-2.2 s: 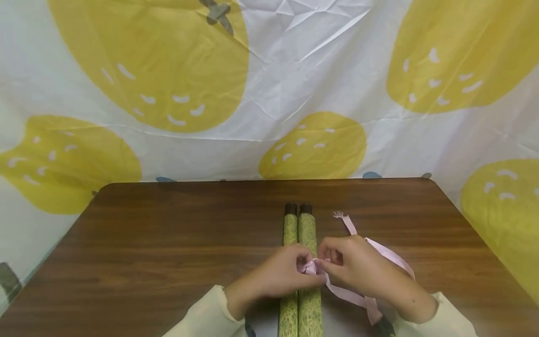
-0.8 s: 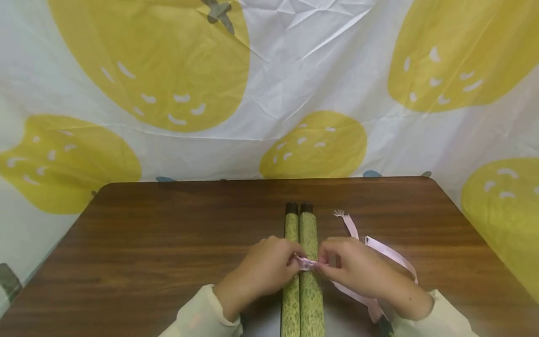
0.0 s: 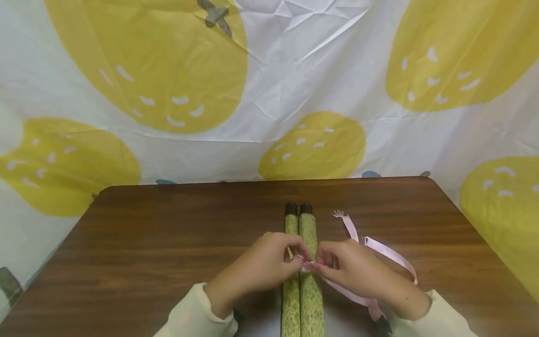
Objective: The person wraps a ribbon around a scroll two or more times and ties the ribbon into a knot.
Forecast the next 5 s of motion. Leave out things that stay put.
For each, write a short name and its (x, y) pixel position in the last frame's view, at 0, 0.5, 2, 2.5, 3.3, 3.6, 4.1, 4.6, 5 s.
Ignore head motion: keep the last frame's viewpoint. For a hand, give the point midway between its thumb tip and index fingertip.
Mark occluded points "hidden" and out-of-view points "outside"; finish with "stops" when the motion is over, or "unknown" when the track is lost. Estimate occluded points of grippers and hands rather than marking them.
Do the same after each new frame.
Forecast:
pink ribbon: (307, 266) (300, 266) (301, 275) (303, 276) (298, 276) (300, 275) stops
left hand: (297, 255) (284, 254) (215, 273) (178, 268) (146, 262) (152, 269) (161, 269) (201, 267) (261, 279)
right hand: (309, 262) (306, 260) (341, 265) (353, 264) (370, 263) (373, 269) (369, 267) (370, 272) (375, 269)

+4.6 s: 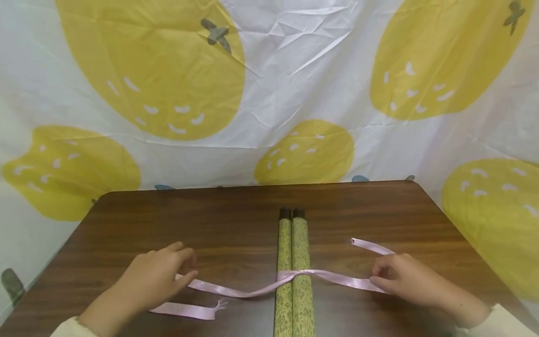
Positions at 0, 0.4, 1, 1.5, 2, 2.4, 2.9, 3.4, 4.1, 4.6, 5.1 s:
pink ribbon: (295, 273) (295, 273) (294, 274) (294, 274) (304, 271) (304, 270) (305, 271) (306, 270) (289, 275) stops
left hand: (197, 266) (255, 279) (257, 286) (276, 273) (297, 269) (297, 268) (294, 267) (289, 261) (270, 238) (276, 241) (278, 249)
right hand: (360, 273) (365, 269) (372, 250) (361, 243) (319, 229) (297, 228) (289, 236) (293, 247) (294, 262) stops

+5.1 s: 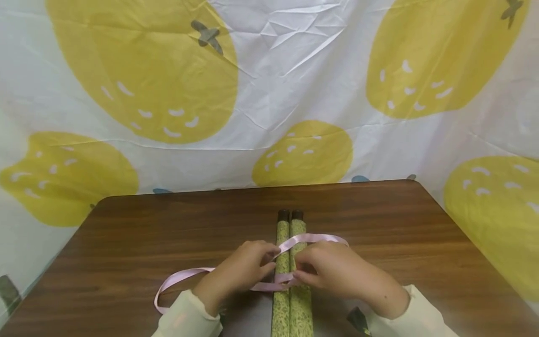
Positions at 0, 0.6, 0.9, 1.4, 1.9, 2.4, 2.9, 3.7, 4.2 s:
pink ribbon: (286, 278) (289, 277) (291, 276) (290, 276) (295, 276) (295, 276) (296, 275) (296, 269) (293, 273)
left hand: (275, 252) (264, 249) (256, 263) (272, 307) (308, 334) (315, 322) (290, 270) (291, 261) (288, 257)
right hand: (294, 268) (296, 265) (297, 262) (298, 257) (297, 257) (296, 260) (293, 261) (298, 272) (293, 286)

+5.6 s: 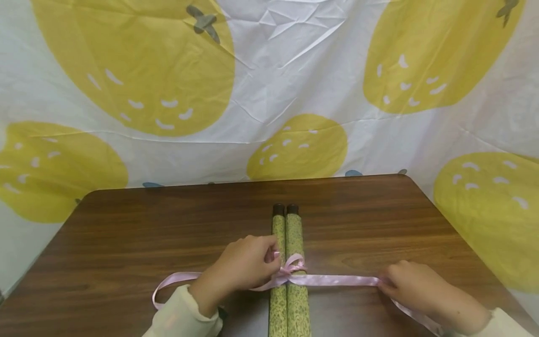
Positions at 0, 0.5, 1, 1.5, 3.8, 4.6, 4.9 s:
pink ribbon: (290, 272) (288, 272) (288, 272) (289, 272) (291, 264) (290, 261) (289, 259)
left hand: (273, 255) (263, 263) (265, 264) (277, 256) (283, 257) (282, 248) (281, 249)
right hand: (372, 280) (377, 274) (381, 274) (354, 262) (288, 262) (287, 260) (284, 256)

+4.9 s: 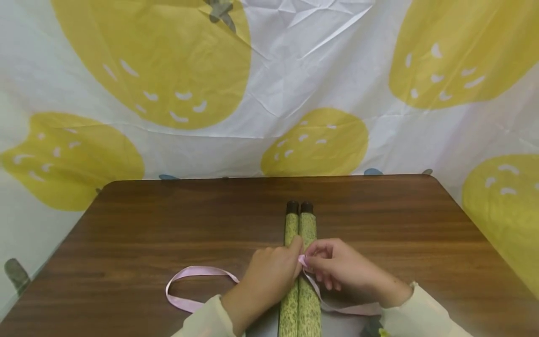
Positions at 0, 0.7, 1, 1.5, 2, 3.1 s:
right hand: (297, 257) (302, 249) (304, 247) (308, 243) (316, 240) unknown

